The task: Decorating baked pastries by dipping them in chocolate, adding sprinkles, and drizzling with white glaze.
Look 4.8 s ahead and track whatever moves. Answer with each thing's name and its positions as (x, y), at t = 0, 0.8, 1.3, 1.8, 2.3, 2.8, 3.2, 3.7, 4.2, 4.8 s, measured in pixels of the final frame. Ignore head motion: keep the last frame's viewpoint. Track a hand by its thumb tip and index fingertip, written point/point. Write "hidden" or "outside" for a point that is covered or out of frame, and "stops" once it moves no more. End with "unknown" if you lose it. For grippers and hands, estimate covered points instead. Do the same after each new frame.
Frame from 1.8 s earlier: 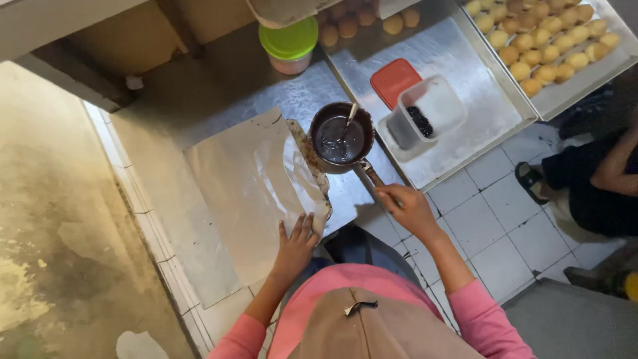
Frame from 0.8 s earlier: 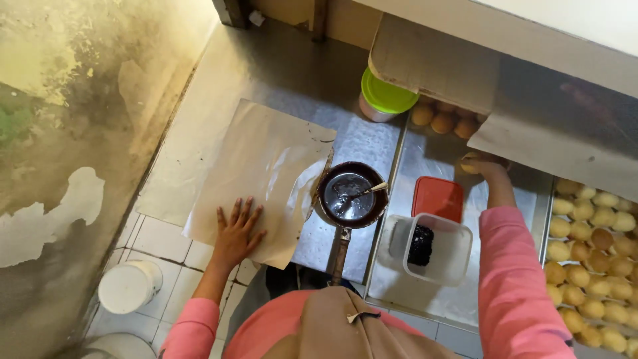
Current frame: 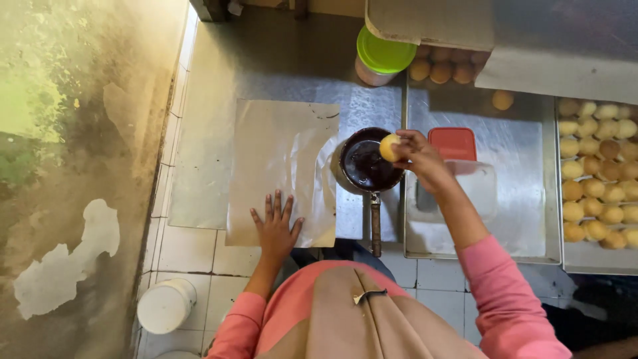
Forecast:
round golden pastry: (391, 148) (353, 153) (381, 146) (305, 128) (257, 126) (261, 118) stops
left hand: (301, 218)/(290, 195) (240, 194)/(227, 173) (252, 197)/(235, 173) (256, 202)/(237, 178) (257, 203)/(238, 180) (256, 201)/(236, 178) (255, 200)/(234, 177) (255, 199)/(235, 176) (256, 202)/(235, 178) (256, 196)/(236, 173)
right hand: (396, 146)/(398, 134) (363, 155)/(368, 149) (395, 156)/(394, 149) (326, 137)/(323, 127) (277, 127)/(273, 122) (381, 87)/(381, 84) (406, 82)/(421, 52) (421, 132)/(420, 113) (418, 62)/(423, 50) (431, 103)/(435, 84)

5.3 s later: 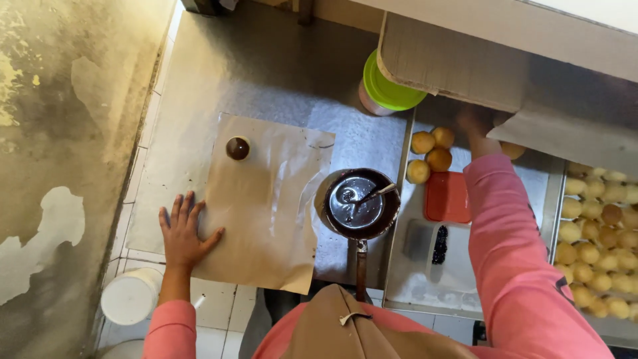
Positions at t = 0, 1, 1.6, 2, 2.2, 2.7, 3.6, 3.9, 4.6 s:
round golden pastry: hidden hidden hidden (507, 145) (532, 194) (373, 204) (354, 203) (368, 196) (273, 148)
round golden pastry: hidden (488, 124) (475, 153) (474, 159) stops
left hand: (222, 230)/(202, 203) (221, 228)/(202, 203) (220, 222)/(199, 197) (220, 217)/(201, 192) (219, 219)/(200, 194) stops
right hand: (448, 114)/(453, 101) (466, 114)/(476, 98) (473, 135)/(476, 125) (491, 145)/(502, 144) (525, 177)/(528, 178) (389, 190)/(390, 174) (372, 196)/(374, 194) (386, 197)/(383, 188) (294, 148)/(292, 136)

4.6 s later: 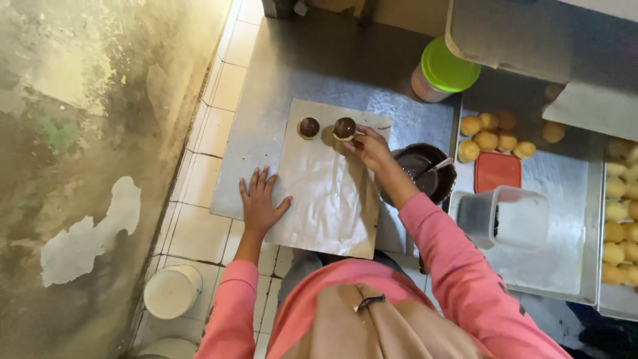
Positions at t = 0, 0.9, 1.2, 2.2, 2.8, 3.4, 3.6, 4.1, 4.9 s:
round golden pastry: (345, 129) (330, 123) stops
round golden pastry: (469, 151) (469, 151) (462, 148) (428, 152) (413, 160) (433, 155) (399, 132) (352, 125) (356, 125)
right hand: (355, 135)/(352, 125) (368, 120)/(367, 112) (472, 142)/(473, 133) (431, 147)/(423, 139) (404, 169)/(415, 157) (439, 167)/(431, 158) (408, 139)/(399, 132) (363, 122)/(362, 122) (467, 119)/(477, 113)

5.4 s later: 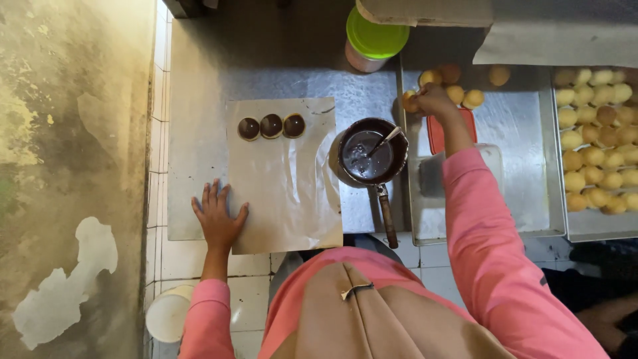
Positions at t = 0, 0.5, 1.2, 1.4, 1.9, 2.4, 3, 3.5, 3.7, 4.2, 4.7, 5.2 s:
round golden pastry: (411, 101) (360, 148) (381, 144) (383, 144) (326, 116) (314, 124) stops
right hand: (409, 99)/(416, 94) (360, 154)/(366, 135) (392, 147)/(389, 141) (395, 149)/(389, 141) (339, 112)/(333, 106) (329, 112)/(325, 107) (424, 92)/(427, 83) (420, 92)/(423, 84) (438, 87)/(443, 94) (434, 84)/(454, 88) (486, 78)/(493, 76) (493, 76)/(509, 70)

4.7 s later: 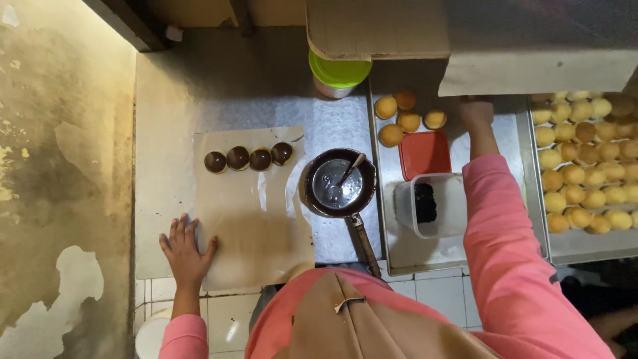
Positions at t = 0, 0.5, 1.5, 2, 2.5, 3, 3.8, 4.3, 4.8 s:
round golden pastry: hidden hidden hidden hidden hidden (455, 90) (329, 190) (311, 191) (332, 180)
right hand: (458, 92)/(466, 88) (466, 88)/(483, 81) (450, 125)/(463, 114) (445, 129)/(455, 118) (431, 91)/(442, 82) (466, 89)/(472, 81) (366, 166)/(346, 161) (326, 185)/(328, 170) (353, 173)/(356, 171)

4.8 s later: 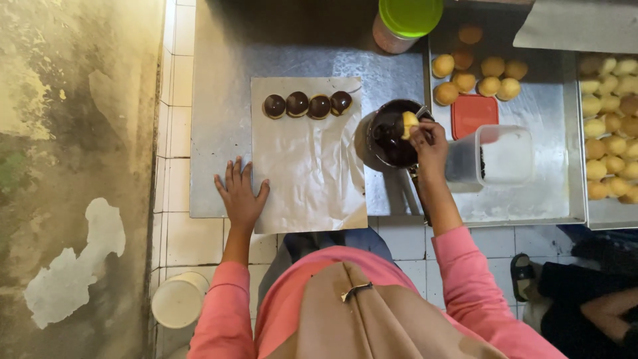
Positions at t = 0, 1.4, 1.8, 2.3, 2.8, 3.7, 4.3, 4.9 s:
round golden pastry: (407, 126) (277, 132) stops
round golden pastry: (446, 94) (446, 94) (436, 96) (452, 82) (394, 124) (417, 123) (303, 133) (303, 128)
right hand: (411, 130)/(414, 129) (308, 134)/(306, 128) (440, 88)/(444, 77) (452, 77)/(457, 76) (388, 138)/(397, 118) (427, 133)/(421, 127) (314, 138)/(314, 132) (361, 117)/(358, 104)

